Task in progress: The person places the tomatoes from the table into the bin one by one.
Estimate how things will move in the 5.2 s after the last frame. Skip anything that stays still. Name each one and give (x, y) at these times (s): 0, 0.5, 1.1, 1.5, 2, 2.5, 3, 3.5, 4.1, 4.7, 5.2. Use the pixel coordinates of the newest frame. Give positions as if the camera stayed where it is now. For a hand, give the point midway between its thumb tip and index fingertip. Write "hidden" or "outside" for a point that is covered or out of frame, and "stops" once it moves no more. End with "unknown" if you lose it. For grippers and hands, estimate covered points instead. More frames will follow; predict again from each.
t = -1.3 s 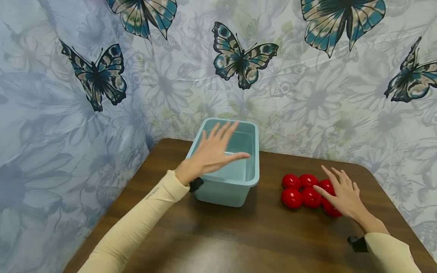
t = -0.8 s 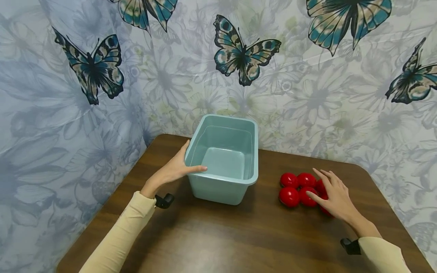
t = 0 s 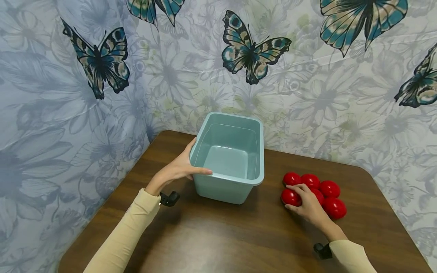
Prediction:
red tomato: (291, 197) (292, 198) (291, 185) (270, 132) (243, 120) (236, 129) (231, 146) (225, 164) stops
red tomato: (292, 180) (292, 180) (292, 180) (292, 180) (292, 180) (292, 180) (292, 180) (292, 180) (289, 178) (288, 177) (285, 137)
right hand: (287, 197) (288, 195) (288, 181) (268, 128) (240, 117) (235, 121) (252, 121) (297, 151) (288, 175) (287, 173) (284, 132)

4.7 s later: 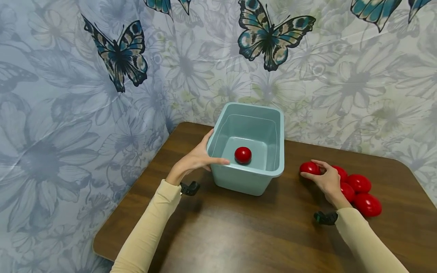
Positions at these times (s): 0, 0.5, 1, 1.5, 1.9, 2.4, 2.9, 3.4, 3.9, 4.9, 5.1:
red tomato: (310, 170) (305, 127) (261, 108) (260, 114) (260, 114) (229, 159) stops
right hand: (309, 166) (305, 121) (260, 102) (259, 108) (258, 110) (258, 110) (266, 109) (352, 124) (359, 159) (335, 187) (335, 187)

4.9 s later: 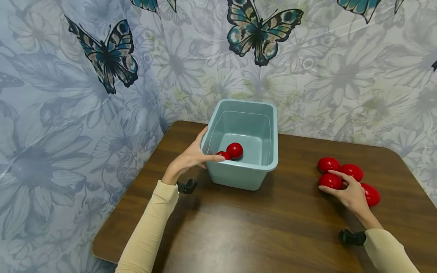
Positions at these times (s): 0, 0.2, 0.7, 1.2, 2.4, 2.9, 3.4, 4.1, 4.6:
red tomato: (330, 183) (331, 183) (330, 182) (332, 168) (269, 103) (261, 105) (253, 110) (244, 151) hidden
right hand: (327, 179) (328, 180) (326, 179) (328, 165) (265, 99) (258, 98) (250, 106) (247, 108) (256, 107)

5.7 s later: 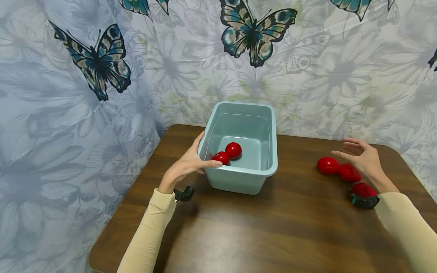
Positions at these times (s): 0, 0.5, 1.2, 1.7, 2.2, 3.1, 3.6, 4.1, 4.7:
red tomato: (328, 166) (325, 164) (324, 164) (328, 152) (311, 124) (249, 107) (246, 112) (246, 161) (246, 161)
right hand: (340, 147) (323, 161) (323, 162) (327, 149) (310, 121) (246, 103) (244, 108) (246, 108) (291, 107)

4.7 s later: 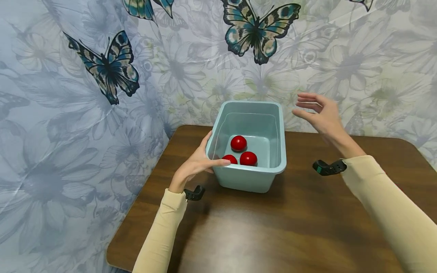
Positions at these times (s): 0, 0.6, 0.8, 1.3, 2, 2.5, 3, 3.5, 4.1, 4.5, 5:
red tomato: (379, 188) (379, 188) (379, 188) (383, 186) (383, 187) (377, 157) (296, 103) (255, 104) (252, 110) (244, 150) (244, 150)
right hand: (296, 103) (407, 156) (393, 173) (385, 185) (385, 186) (377, 154) (295, 101) (254, 101) (251, 107) (248, 112) (252, 110)

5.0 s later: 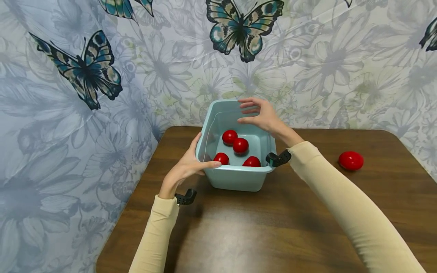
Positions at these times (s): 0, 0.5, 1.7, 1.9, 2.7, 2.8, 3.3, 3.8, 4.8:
red tomato: (351, 161) (351, 161) (353, 159) (353, 159) (291, 107) (278, 102) (241, 109) (241, 112) hidden
right hand: (240, 109) (327, 97) (352, 156) (352, 155) (289, 102) (276, 98) (238, 105) (237, 109) (251, 108)

